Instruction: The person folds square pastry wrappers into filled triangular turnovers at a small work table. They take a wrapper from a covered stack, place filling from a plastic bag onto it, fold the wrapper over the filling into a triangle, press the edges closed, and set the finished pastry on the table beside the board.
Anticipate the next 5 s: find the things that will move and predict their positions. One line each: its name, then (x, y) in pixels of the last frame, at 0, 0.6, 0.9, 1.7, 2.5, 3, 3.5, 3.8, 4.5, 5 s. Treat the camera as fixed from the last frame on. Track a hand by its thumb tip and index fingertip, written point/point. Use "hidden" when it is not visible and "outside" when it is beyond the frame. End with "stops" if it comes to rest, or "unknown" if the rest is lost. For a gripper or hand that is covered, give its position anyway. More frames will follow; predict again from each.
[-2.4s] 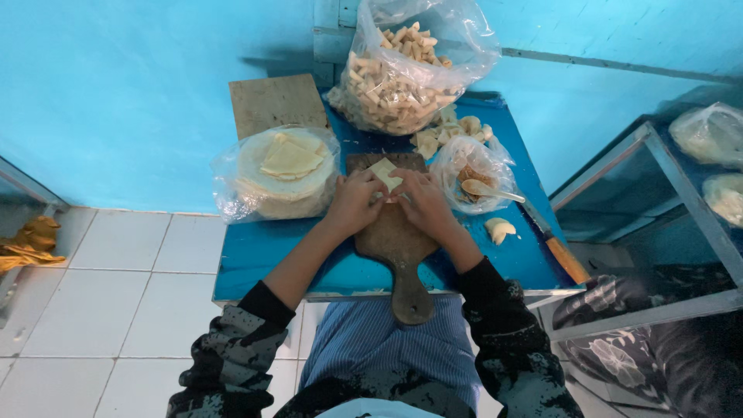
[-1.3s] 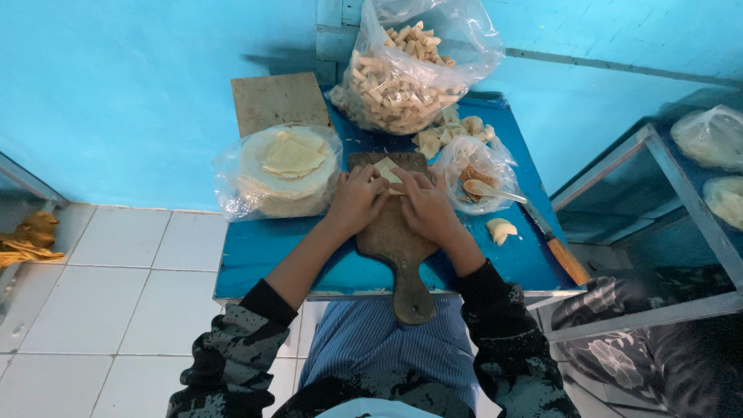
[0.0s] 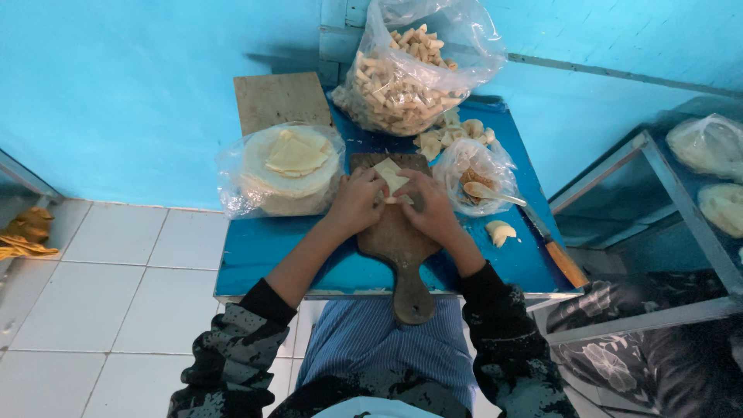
small pale spoon: (486, 193) (486, 193) (486, 193) hidden (486, 190) (483, 181) (477, 172) (480, 167) (492, 184) (420, 198)
pale pastry wrapper: (391, 192) (394, 203) (401, 213) hidden hidden hidden hidden hidden hidden hidden
left hand: (382, 204)/(383, 198) (377, 205)/(381, 203) (377, 202)/(380, 203) (376, 193)/(387, 181) (374, 195)/(371, 189) (377, 195)/(374, 182) stops
right hand: (404, 202)/(400, 182) (396, 214)/(395, 189) (398, 219)/(393, 187) (469, 69)/(498, 30) (499, 197)/(505, 182) (497, 179)/(498, 167) (492, 167)/(493, 152) (479, 166)/(487, 153) (510, 185)/(526, 174) (429, 198)/(438, 187)

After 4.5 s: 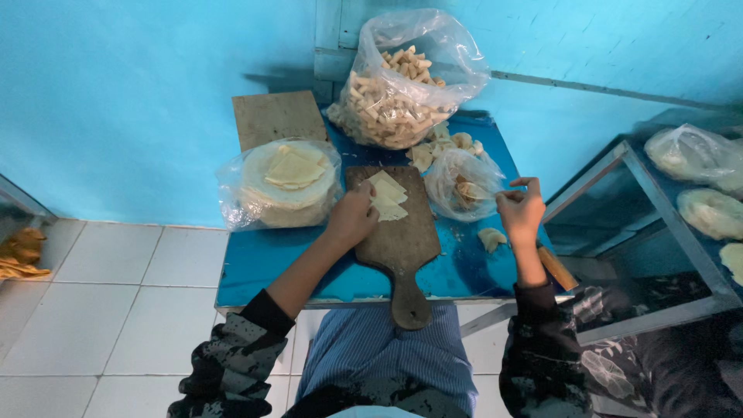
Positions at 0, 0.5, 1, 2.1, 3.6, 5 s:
small pale spoon: (483, 194) (414, 209) (409, 210) (461, 197) stops
left hand: (372, 209)/(369, 193) (372, 206)/(369, 192) (375, 205)/(371, 194) (375, 212)/(375, 208) (375, 213)/(376, 198) (370, 206)/(374, 201)
right hand: (500, 194)/(515, 184) (423, 209)/(431, 198) (418, 213)/(426, 203) (395, 210)/(395, 189) (386, 213)/(390, 187) (385, 208)/(386, 179)

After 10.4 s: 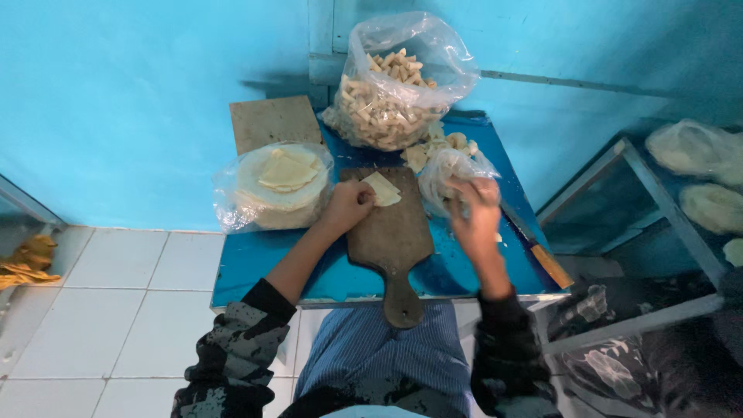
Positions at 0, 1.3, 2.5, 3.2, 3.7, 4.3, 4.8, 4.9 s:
right hand: (455, 199)/(448, 182) (403, 210)/(384, 194) (380, 206)/(384, 186) (383, 210)/(383, 188) (381, 208)/(378, 187) (385, 201)/(376, 173) (379, 202)/(372, 178) (382, 202)/(371, 177)

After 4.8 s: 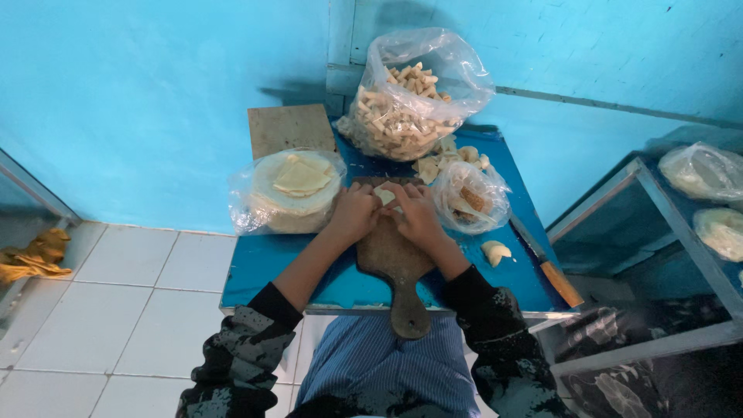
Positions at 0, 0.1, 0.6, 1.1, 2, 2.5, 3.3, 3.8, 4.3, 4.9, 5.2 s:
pale pastry wrapper: (385, 197) (384, 198) (384, 195) (382, 191) (380, 191) (384, 190) (388, 191) (547, 121) hidden hidden hidden
left hand: (377, 213)/(379, 207) (377, 211)/(380, 204) (376, 208)/(377, 203) (373, 207)/(375, 203) (387, 197)/(384, 172) (386, 196)/(386, 187) (387, 198)/(386, 194) (387, 186)/(382, 178) (390, 195)/(387, 186) (392, 202)/(387, 193) (386, 204)/(378, 198)
right hand: (388, 212)/(382, 188) (391, 212)/(381, 186) (389, 209)/(384, 180) (388, 208)/(384, 174) (392, 191)/(409, 152) (395, 192)/(416, 154) (388, 203)/(397, 183) (532, 119)/(579, 123) (503, 186)/(509, 156) (499, 194)/(506, 173) (487, 192)/(498, 176)

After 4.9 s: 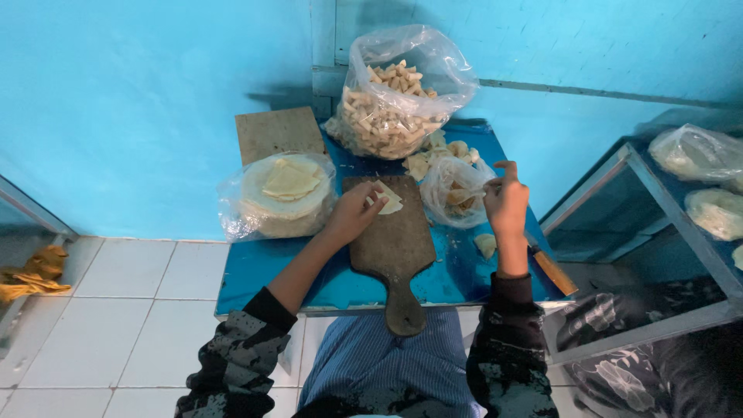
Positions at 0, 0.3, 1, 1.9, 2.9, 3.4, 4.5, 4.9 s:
small pale spoon: (470, 195) (466, 190) (470, 192) (406, 197) (479, 203) stops
left hand: (385, 200)/(380, 192) (380, 203)/(371, 197) (368, 208)/(362, 200) (371, 199)/(366, 188) (378, 205)/(375, 202) (378, 204)/(375, 202) (373, 201)/(375, 197) (373, 199)/(375, 200)
right hand: (492, 186)/(498, 165) (479, 185)/(490, 169) (491, 187)/(508, 175) (416, 197)/(421, 185) (429, 189)/(432, 170) (394, 199)/(400, 173) (387, 203)/(387, 171) (384, 203)/(379, 170)

